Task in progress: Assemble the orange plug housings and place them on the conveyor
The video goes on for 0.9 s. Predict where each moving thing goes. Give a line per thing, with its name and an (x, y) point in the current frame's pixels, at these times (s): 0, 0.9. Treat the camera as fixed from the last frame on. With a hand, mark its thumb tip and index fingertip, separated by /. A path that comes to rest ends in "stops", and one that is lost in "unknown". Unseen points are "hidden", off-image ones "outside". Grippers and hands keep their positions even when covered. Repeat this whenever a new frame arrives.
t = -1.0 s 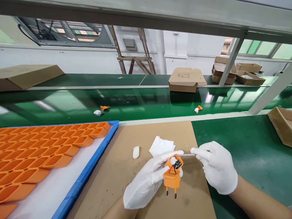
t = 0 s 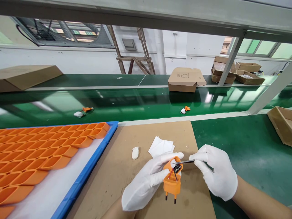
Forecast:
left hand: (171, 168)/(182, 156) (173, 176)/(181, 160)
right hand: (198, 159)/(190, 160) (199, 162)/(197, 174)

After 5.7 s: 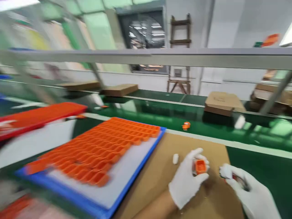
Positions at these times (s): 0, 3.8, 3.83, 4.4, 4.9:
orange plug housing shell: (200, 167) (214, 184) (214, 184) (213, 184) (212, 183)
orange two-pin plug cap with wired circuit board: (227, 173) (224, 191) (224, 191) (220, 187) (219, 186)
metal tweezers with black grip: (240, 181) (232, 218) (232, 218) (223, 218) (239, 204)
left hand: (211, 175)/(204, 155) (220, 198)/(218, 178) (219, 199)/(218, 178) (219, 195)/(222, 177) (220, 198)/(222, 178)
right hand: (228, 182)/(228, 175) (228, 188)/(220, 194) (228, 188)/(220, 194) (233, 194)/(220, 178) (224, 189)/(217, 188)

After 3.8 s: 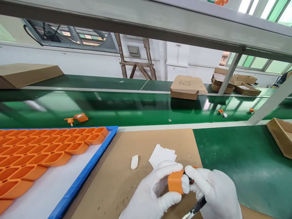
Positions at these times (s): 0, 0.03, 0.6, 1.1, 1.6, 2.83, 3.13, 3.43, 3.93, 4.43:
orange plug housing shell: (176, 182) (176, 182) (176, 179) (174, 180) (175, 178) (182, 185) (179, 187) (175, 178) (180, 206) (185, 182)
orange two-pin plug cap with wired circuit board: (188, 181) (188, 181) (184, 179) (183, 179) (182, 179) (188, 203) (190, 201) (185, 189) (190, 215) (190, 196)
metal tweezers with black grip: (195, 209) (195, 208) (186, 214) (202, 188) (204, 208) (193, 170) (191, 169) (195, 179) (191, 175) (197, 167)
left hand: (182, 195)/(181, 172) (182, 196)/(181, 172) (183, 188)/(185, 168) (184, 191)/(185, 170) (184, 185)/(184, 163) (184, 190)/(187, 172) (180, 188)/(182, 172) (172, 179)/(182, 167) (184, 193)/(190, 192) (182, 189)/(184, 173)
right hand: (192, 177)/(185, 187) (192, 177)/(185, 187) (196, 180)/(184, 169) (188, 180)/(181, 182) (193, 177)/(182, 172) (179, 185)/(184, 192) (179, 184)/(184, 192) (181, 180)/(185, 190) (183, 205)/(184, 199) (185, 190)/(185, 183)

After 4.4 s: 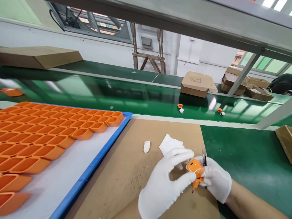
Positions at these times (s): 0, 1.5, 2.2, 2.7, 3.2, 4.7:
orange plug housing shell: (195, 168) (189, 166) (189, 162) (184, 162) (184, 166) (186, 170)
orange two-pin plug cap with wired circuit board: (198, 182) (205, 175) (199, 159) (210, 156) (204, 169) hidden
metal tweezers with black grip: (205, 158) (210, 157) (214, 170) (226, 172) (222, 191) hidden
left hand: (192, 173)/(194, 160) (196, 171)/(201, 160) (192, 164)/(199, 160) (188, 171)/(189, 153) (186, 172)/(189, 158) (189, 175)/(194, 161)
right hand: (194, 175)/(192, 171) (197, 166)/(204, 173) (196, 166)/(194, 148) (208, 157)/(209, 142) (200, 167)/(196, 177) unknown

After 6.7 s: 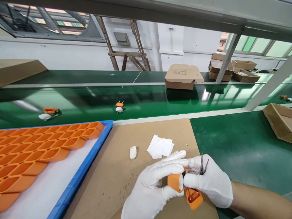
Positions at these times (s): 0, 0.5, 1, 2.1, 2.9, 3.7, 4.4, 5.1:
orange plug housing shell: (175, 182) (175, 171) (171, 175) (175, 175) (176, 180) (176, 179) (177, 180) (177, 181)
orange two-pin plug cap with wired circuit board: (193, 196) (182, 185) hidden (173, 202) (184, 202) (189, 198) (189, 200) (188, 202)
metal tweezers with black grip: (203, 165) (190, 155) (187, 157) hidden (181, 168) stops
left hand: (185, 186)/(184, 174) (178, 177)/(180, 159) (179, 176)/(177, 163) (184, 187)/(187, 169) (185, 191)/(183, 185) (184, 189)/(182, 178) (186, 191)/(183, 182) (185, 195)/(185, 181)
right hand: (178, 188)/(179, 188) (171, 172)/(182, 176) (173, 166)/(177, 173) (192, 155)/(189, 158) (191, 153)/(191, 167) (192, 153)/(192, 168) (195, 159)/(190, 167) (198, 158)/(187, 166)

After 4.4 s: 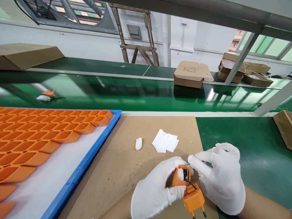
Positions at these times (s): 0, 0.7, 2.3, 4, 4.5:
orange plug housing shell: (182, 176) (182, 177) (182, 180) hidden (180, 188)
orange two-pin plug cap with wired circuit board: (193, 198) (193, 200) (183, 209) hidden outside
metal tweezers with black grip: (187, 164) (186, 166) (197, 141) hidden (200, 128)
white wiping cloths: (165, 142) (165, 142) (165, 142) (164, 181) (168, 149)
left hand: (192, 189)/(187, 179) (191, 192)/(189, 179) (185, 193)/(194, 178) unknown
right hand: (202, 158)/(195, 164) (205, 157)/(193, 164) (206, 147)/(194, 128) (173, 142)/(179, 143) (192, 130)/(190, 124)

